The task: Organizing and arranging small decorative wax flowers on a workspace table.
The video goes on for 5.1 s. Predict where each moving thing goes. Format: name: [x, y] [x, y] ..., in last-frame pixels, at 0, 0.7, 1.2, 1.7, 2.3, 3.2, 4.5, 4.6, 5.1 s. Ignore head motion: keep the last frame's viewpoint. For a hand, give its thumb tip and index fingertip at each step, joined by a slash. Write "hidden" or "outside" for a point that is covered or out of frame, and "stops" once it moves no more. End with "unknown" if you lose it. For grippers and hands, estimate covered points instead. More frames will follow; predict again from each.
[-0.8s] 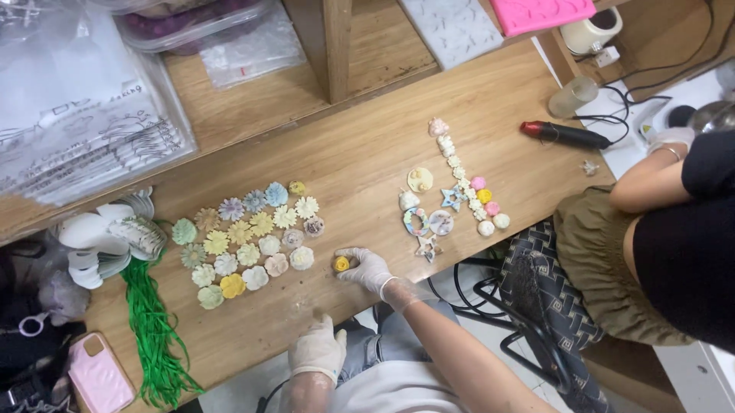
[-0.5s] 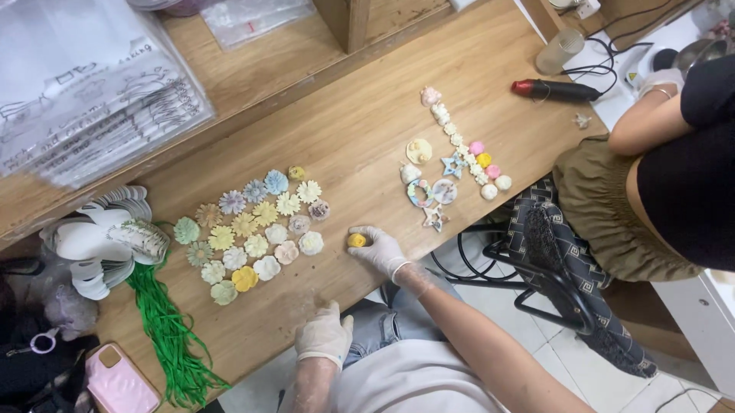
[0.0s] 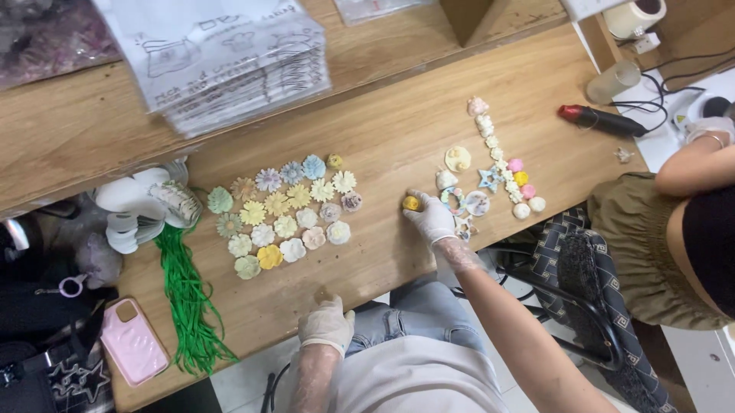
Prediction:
olive yellow wax piece: [334, 162] [348, 157] [395, 161] [389, 169] stops
small white wax flower: [446, 179] [446, 179] [446, 179] [443, 176] [364, 221] [351, 229] stops
pale pink wax flower: [477, 107] [477, 107] [477, 107] [477, 107] [477, 107] [477, 107] [448, 112] [417, 114] [326, 169]
left hand: [352, 313]/[335, 305] [349, 331]/[329, 312] [345, 327]/[325, 309] [337, 331]/[318, 315] [344, 323]/[325, 309] [346, 320]/[327, 308] [379, 325]/[354, 328] [377, 329]/[353, 333] [360, 356]/[342, 365]
right hand: [404, 214]/[413, 191] [344, 163]/[350, 153] [391, 168]/[404, 151] [431, 181]/[453, 179] [359, 221]/[373, 217] [370, 227]/[376, 208] [444, 113]/[447, 103] [411, 115]/[413, 104] [317, 168]/[323, 151]

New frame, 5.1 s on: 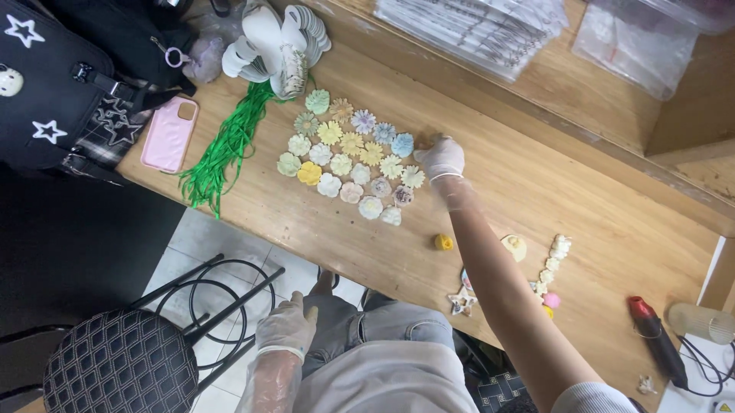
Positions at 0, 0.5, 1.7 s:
left hand: [314, 308]/[295, 301] [310, 296]/[292, 287] [315, 274]/[305, 261]
right hand: [414, 148]/[431, 140] [411, 156]/[419, 140] [438, 255]/[450, 235]

